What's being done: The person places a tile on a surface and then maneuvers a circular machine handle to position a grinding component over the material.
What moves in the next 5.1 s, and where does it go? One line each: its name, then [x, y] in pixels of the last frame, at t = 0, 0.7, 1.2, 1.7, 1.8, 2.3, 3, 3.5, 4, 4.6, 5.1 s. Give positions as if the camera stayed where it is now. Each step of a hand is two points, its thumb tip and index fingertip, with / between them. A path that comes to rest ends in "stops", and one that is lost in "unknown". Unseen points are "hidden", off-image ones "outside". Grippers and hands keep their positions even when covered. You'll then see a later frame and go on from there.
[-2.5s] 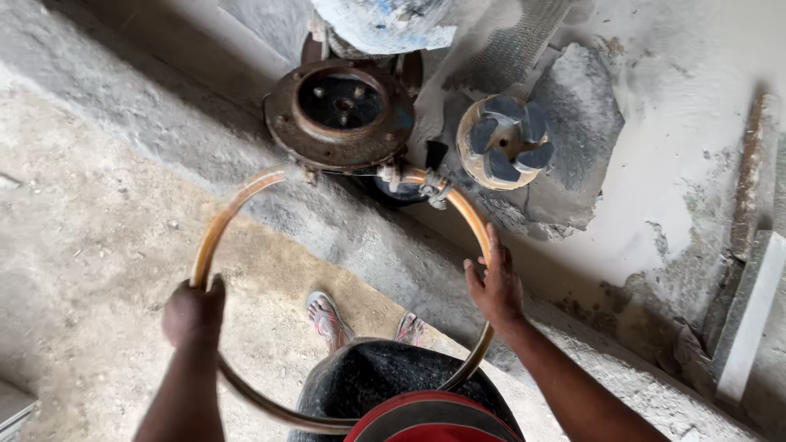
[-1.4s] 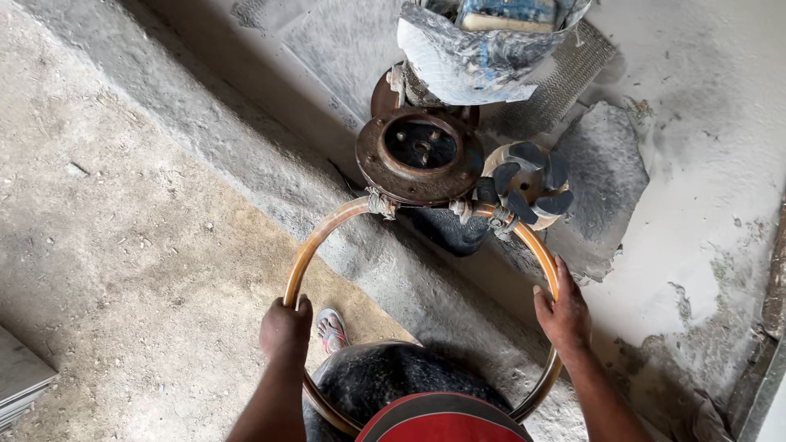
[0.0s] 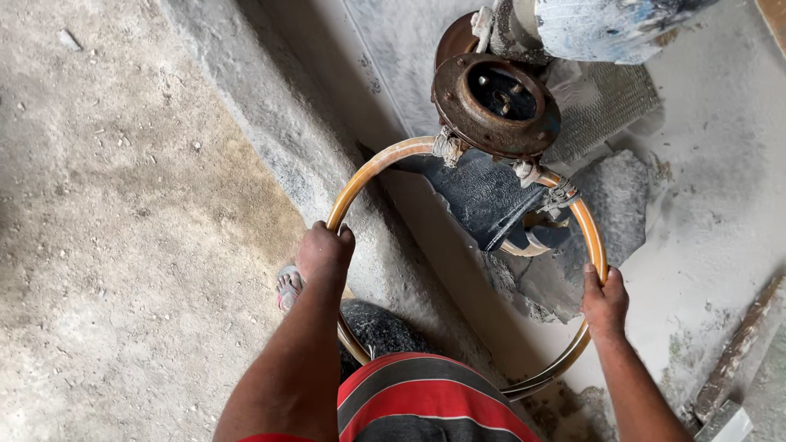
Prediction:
stone polishing machine with orange ring handle: [494, 123] [494, 122] [488, 124] [483, 134] [485, 134] [489, 137] [459, 118] [415, 87] [412, 87] [425, 86] [430, 84]
left hand: [346, 231]/[329, 237] [343, 231]/[338, 236] [337, 227]/[329, 231] [331, 222]/[322, 228] [330, 221]/[321, 226] [330, 210]/[321, 216] [276, 169]/[266, 179] [204, 121]/[189, 134] [183, 101]/[165, 105] [188, 85]/[170, 91] [190, 83]/[165, 96]
right hand: [587, 265]/[590, 274] [595, 258]/[596, 276] [583, 260]/[587, 273] [572, 272]/[576, 287] [571, 273]/[575, 290] [559, 280]/[563, 298] [506, 276]/[519, 293] [454, 243]/[473, 241] [446, 232]/[452, 241] [456, 232]/[449, 245] [462, 233]/[455, 247]

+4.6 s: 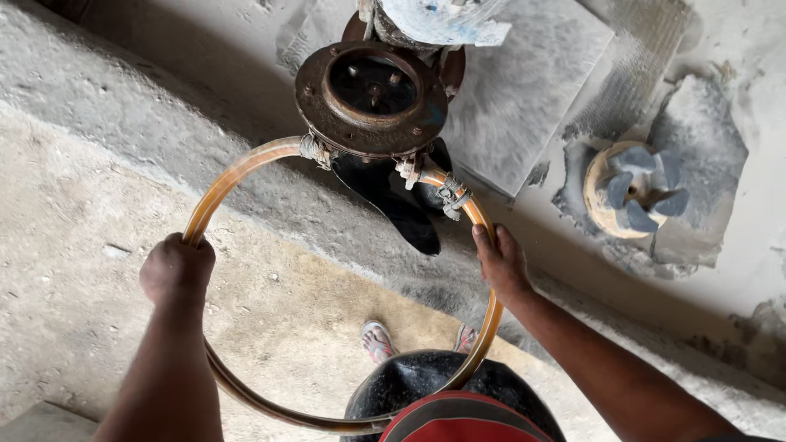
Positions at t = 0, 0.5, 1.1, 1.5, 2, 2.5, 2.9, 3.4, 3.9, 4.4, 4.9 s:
stone polishing machine with orange ring handle: [371, 120] [373, 117] [399, 112] [406, 112] [395, 117] [386, 117] [383, 120] [376, 105] [358, 91] [345, 100] [343, 93]
left hand: [199, 238]/[191, 249] [199, 236]/[190, 255] [244, 249]/[237, 262] [268, 257]/[262, 267] [267, 262]/[263, 278] [254, 262]/[252, 275] [239, 249]/[234, 264] [223, 229]/[215, 241] [205, 220]/[191, 233] [188, 230]/[168, 241] [194, 219]/[174, 234]
right hand: [476, 228]/[478, 243] [482, 227]/[485, 242] [516, 210]/[518, 223] [525, 203]/[532, 216] [518, 197]/[537, 204] [507, 201]/[529, 213] [499, 212]/[512, 231] [490, 212]/[493, 223] [477, 206]/[481, 222] [470, 216]/[474, 233] [472, 213]/[475, 231]

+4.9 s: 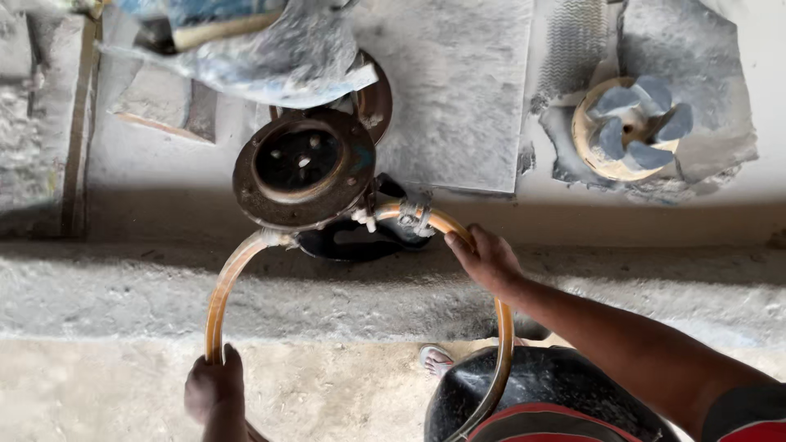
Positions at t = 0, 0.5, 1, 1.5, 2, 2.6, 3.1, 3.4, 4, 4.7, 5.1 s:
stone polishing machine with orange ring handle: [305, 188] [334, 177] [331, 180] [327, 170] [318, 162] [307, 145] [260, 127] [292, 124] [293, 133] [305, 144] [298, 167]
left hand: [233, 341]/[223, 359] [278, 335]/[274, 349] [294, 332]/[289, 346] [284, 327]/[278, 341] [274, 321]/[275, 332] [261, 309]/[268, 328] [245, 307]/[241, 327] [255, 300]/[250, 315] [265, 307]/[266, 317] [271, 319]/[271, 332] [254, 330]/[249, 345]
right hand: [452, 240]/[464, 253] [479, 211]/[499, 220] [478, 207]/[500, 212] [475, 203]/[500, 206] [517, 182]/[513, 187] [512, 218]/[525, 219] [493, 189]/[496, 188] [510, 182]/[522, 182] [505, 161]/[518, 168] [510, 191]/[525, 195] [489, 227]/[500, 232]

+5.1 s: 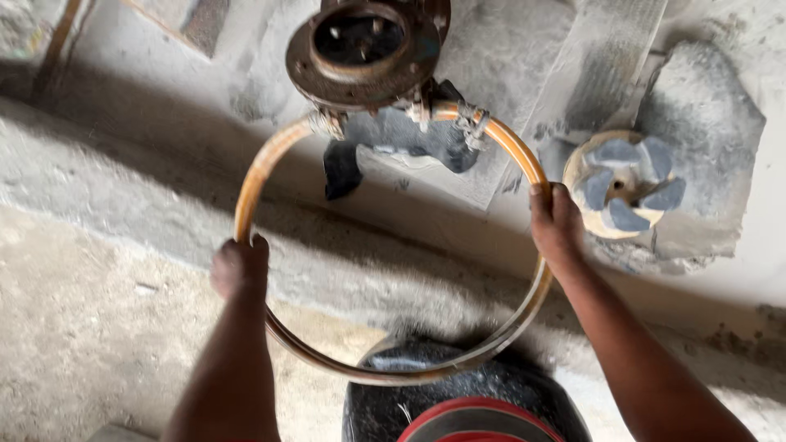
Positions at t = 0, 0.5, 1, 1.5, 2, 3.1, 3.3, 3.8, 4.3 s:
stone polishing machine with orange ring handle: [365, 71] [372, 74] [369, 89] [371, 108] [373, 108] [361, 115] [359, 120] [382, 137] [406, 132]
left hand: [259, 231]/[248, 246] [235, 228]/[219, 249] [223, 228]/[211, 247] [215, 230]/[201, 245] [237, 237]/[225, 258] [266, 266]/[258, 286] [273, 271]/[266, 292] [305, 294]/[300, 312] [336, 290]/[335, 305]
right hand: [534, 185]/[540, 196] [502, 216]/[536, 178] [479, 234]/[488, 210] [470, 250]/[474, 234] [485, 239]/[493, 227] [504, 211]/[527, 164] [505, 210]/[522, 159] [536, 217]/[548, 166] [568, 202]/[580, 154]

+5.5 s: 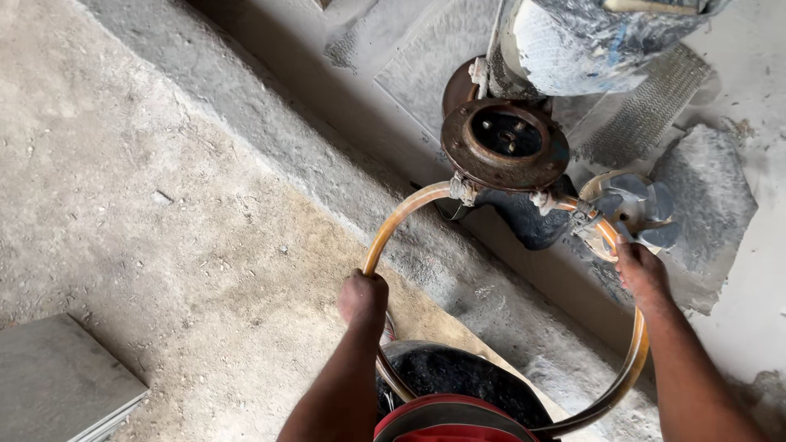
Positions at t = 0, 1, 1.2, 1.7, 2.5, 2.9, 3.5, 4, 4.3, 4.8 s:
stone polishing machine with orange ring handle: [504, 160] [455, 134] [449, 127] [444, 123] [441, 117] [461, 112] [458, 110] [465, 103] [471, 93] [478, 87]
left hand: [373, 275]/[368, 280] [286, 213]/[270, 224] [275, 201]/[263, 220] [266, 198]/[247, 212] [275, 203]/[256, 225] [297, 208]/[278, 217] [305, 205]/[291, 222] [303, 199]/[291, 218] [309, 194]/[297, 211] [309, 191]/[296, 202]
right hand: [621, 239]/[612, 255] [538, 249]/[538, 257] [532, 249]/[527, 262] [530, 250]/[526, 259] [544, 243]/[536, 255] [561, 235]/[561, 249] [559, 228]/[564, 240] [565, 223]/[570, 239] [580, 219]/[576, 228] [580, 282]/[598, 266]

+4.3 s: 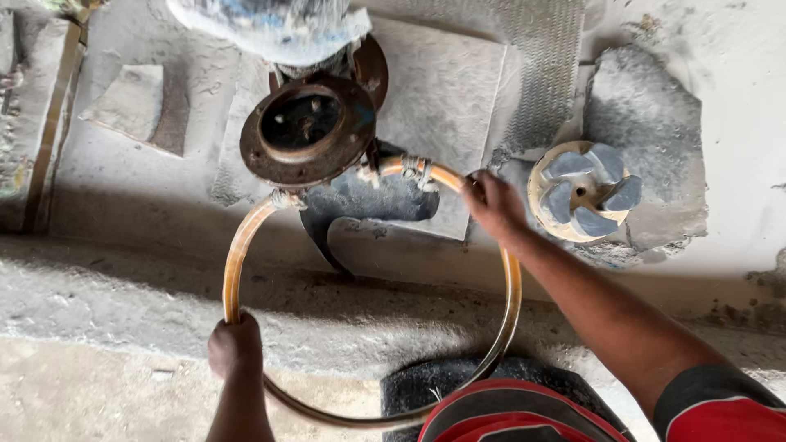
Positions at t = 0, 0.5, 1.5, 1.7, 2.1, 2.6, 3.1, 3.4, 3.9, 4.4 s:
stone polishing machine with orange ring handle: [308, 147] [303, 141] [289, 127] [293, 125] [281, 132] [284, 131] [293, 134] [295, 132] [290, 132] [303, 145]
left hand: [241, 308]/[242, 329] [239, 305]/[238, 322] [237, 294]/[234, 310] [239, 297]/[236, 312] [247, 309]/[243, 318] [256, 306]/[255, 314] [273, 311]/[275, 318] [281, 307]/[280, 317] [284, 311]/[284, 324] [296, 318]/[297, 330]
right hand: [463, 183]/[470, 192] [496, 235]/[506, 211] [493, 220]/[497, 223] [496, 216]/[500, 219] [493, 204]/[496, 210] [500, 199]/[509, 209] [508, 185]/[523, 193] [512, 176]/[523, 187] [511, 163]/[520, 177] [520, 175]/[527, 187]

